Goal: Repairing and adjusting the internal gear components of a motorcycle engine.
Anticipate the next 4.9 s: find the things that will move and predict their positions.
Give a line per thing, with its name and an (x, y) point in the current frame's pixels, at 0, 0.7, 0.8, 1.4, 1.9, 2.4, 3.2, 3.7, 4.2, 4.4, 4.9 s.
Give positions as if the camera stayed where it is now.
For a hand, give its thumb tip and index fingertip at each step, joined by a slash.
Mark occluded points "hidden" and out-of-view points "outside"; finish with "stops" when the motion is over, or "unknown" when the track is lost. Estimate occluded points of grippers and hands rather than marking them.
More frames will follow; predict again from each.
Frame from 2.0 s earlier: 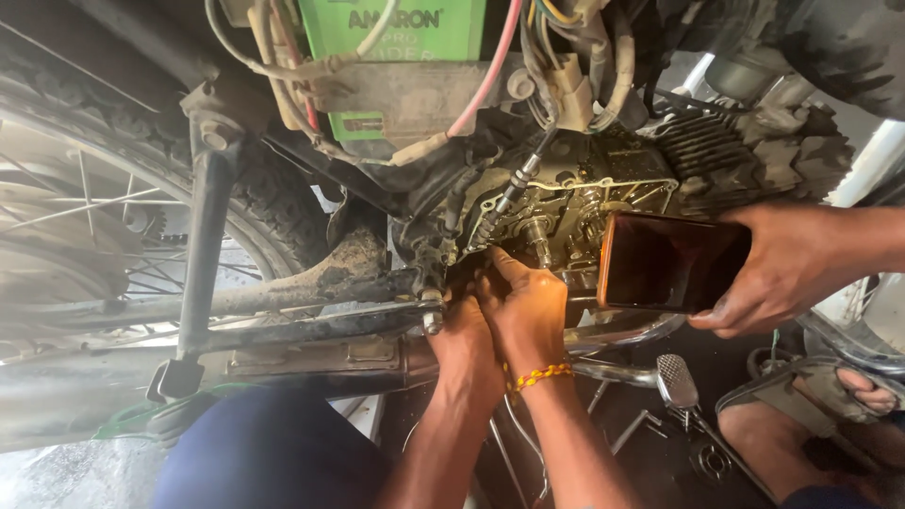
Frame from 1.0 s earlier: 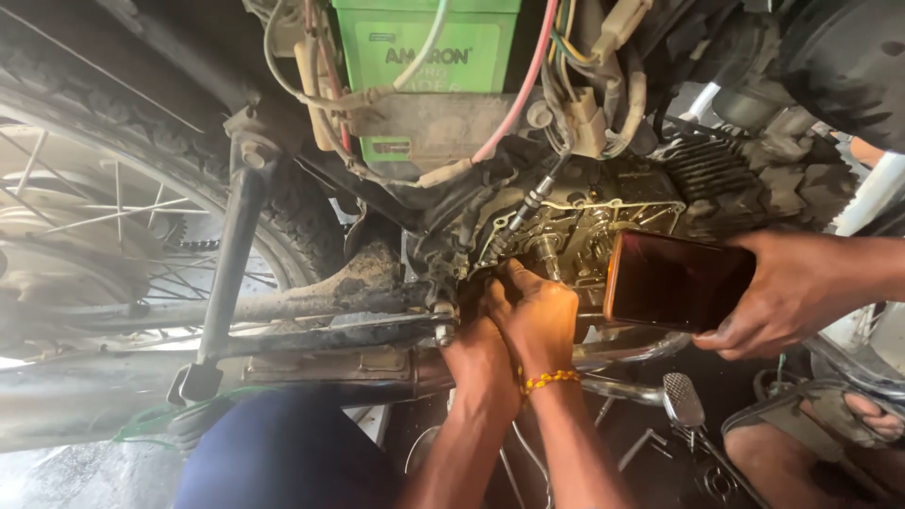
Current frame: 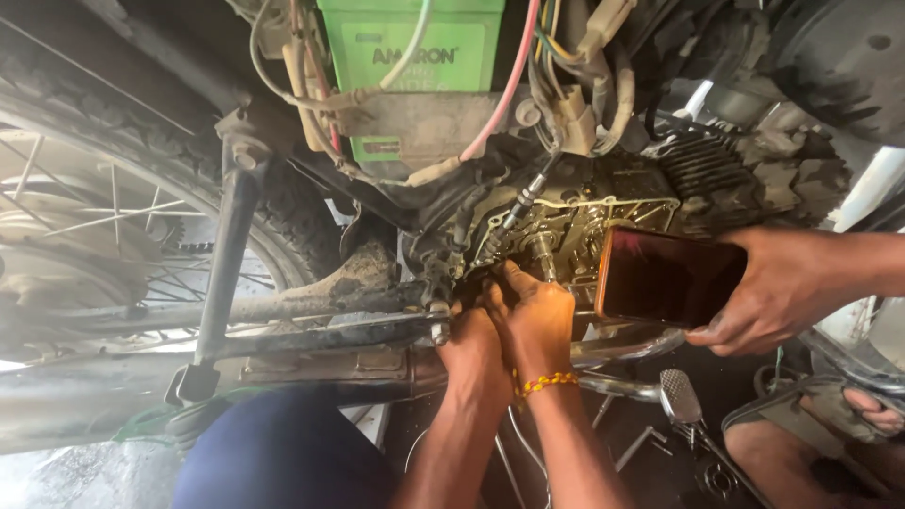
right hand: (491, 282)/(506, 263) (503, 270)/(491, 277) (498, 275)/(496, 277) (502, 273)/(500, 272) (507, 267)/(493, 281) (499, 278)/(507, 265) (494, 285)/(504, 266) (498, 284)/(511, 262) (497, 287)/(510, 264) (500, 288)/(511, 258) (497, 280)/(511, 257)

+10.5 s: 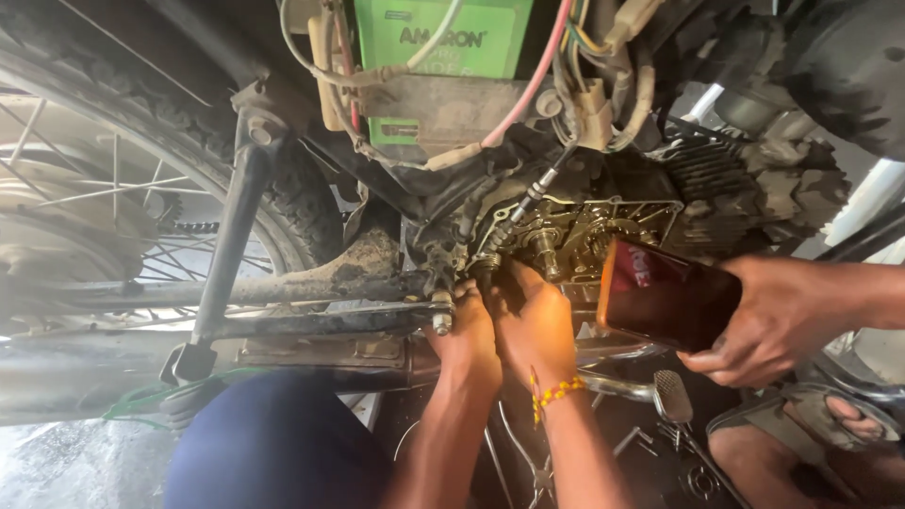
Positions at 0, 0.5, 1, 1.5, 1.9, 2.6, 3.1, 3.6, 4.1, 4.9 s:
left hand: (470, 284)/(468, 286) (475, 293)/(468, 279) (479, 293)/(470, 277) (478, 292)/(465, 275) (474, 288)/(468, 274) (474, 290)/(465, 274) (471, 292)/(467, 273) (469, 276)/(480, 279) (477, 265)/(484, 278) (480, 266)/(481, 269)
right hand: (494, 286)/(506, 257) (505, 288)/(508, 267) (498, 281)/(496, 269) (491, 280)/(504, 250) (483, 282)/(503, 260) (485, 280)/(502, 260) (483, 283)/(497, 266) (502, 298)/(517, 285) (497, 294)/(516, 290) (512, 286)/(500, 285)

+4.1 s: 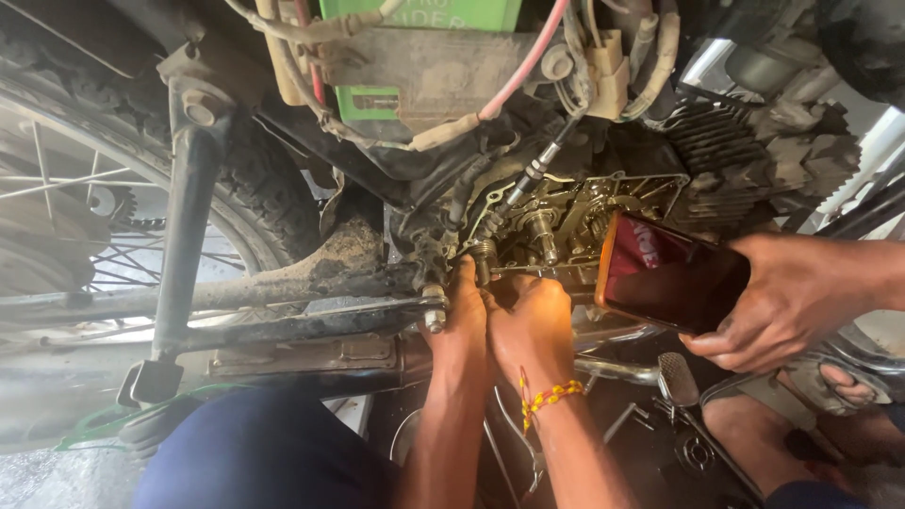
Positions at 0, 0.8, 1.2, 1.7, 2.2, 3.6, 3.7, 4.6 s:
left hand: (466, 259)/(474, 272) (469, 261)/(470, 263) (473, 265)/(470, 262) (471, 267)/(456, 260) (470, 266)/(450, 261) (464, 275)/(466, 274) (462, 278)/(466, 277) (466, 269)/(462, 260)
right hand: (489, 291)/(509, 285) (504, 281)/(491, 280) (507, 273)/(487, 277) (505, 274)/(487, 271) (500, 268)/(480, 264) (489, 275)/(489, 262) (485, 274)/(489, 263) (489, 254)/(496, 265)

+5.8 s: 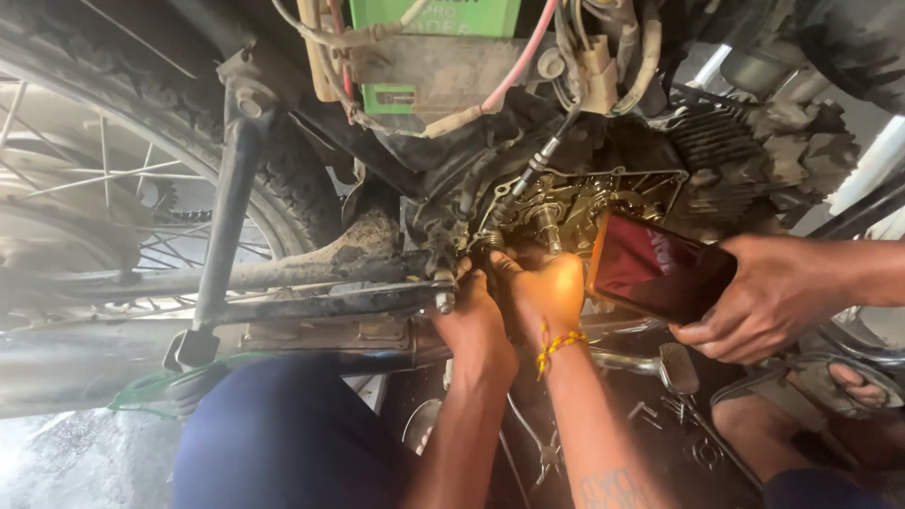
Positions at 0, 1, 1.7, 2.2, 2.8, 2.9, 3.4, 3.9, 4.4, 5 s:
left hand: (477, 275)/(463, 258) (484, 281)/(476, 254) (496, 272)/(475, 249) (492, 274)/(476, 251) (494, 277)/(476, 254) (495, 277)/(474, 255) (489, 271)/(483, 247) (487, 260)/(480, 257) (483, 272)/(481, 253) (488, 279)/(479, 254)
right hand: (495, 256)/(498, 259) (500, 247)/(503, 265) (503, 244)/(507, 234) (508, 253)/(509, 260) (497, 243)/(496, 252) (500, 244)/(494, 250) (501, 244)/(502, 264) (500, 245)/(507, 266) (501, 243)/(524, 233) (499, 242)/(503, 247)

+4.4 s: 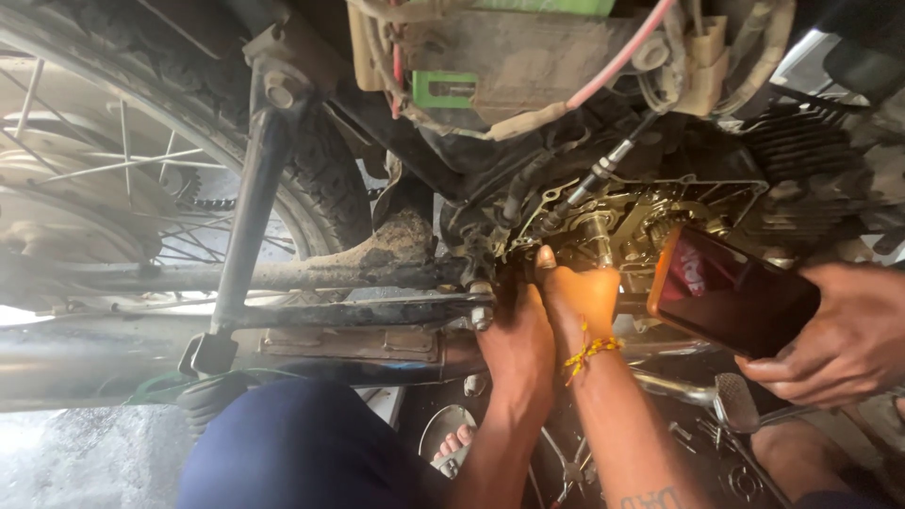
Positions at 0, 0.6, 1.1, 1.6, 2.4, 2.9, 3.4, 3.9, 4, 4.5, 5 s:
left hand: (522, 284)/(521, 262) (528, 292)/(519, 263) (529, 312)/(529, 285) (531, 289)/(547, 298) (526, 282)/(546, 286) (541, 277)/(566, 289) (544, 277)/(556, 269) (549, 269)/(567, 285) (545, 271)/(566, 283) (544, 266)/(554, 266) (536, 253)/(542, 254)
right hand: (542, 251)/(568, 241) (541, 250)/(545, 256) (535, 255)/(542, 256) (540, 255)/(551, 261) (551, 261)/(570, 276) (544, 267)/(575, 273) (572, 288)/(581, 290) (548, 279)/(569, 283) (549, 269)/(572, 292) (545, 248)/(563, 245) (549, 248)/(579, 256)

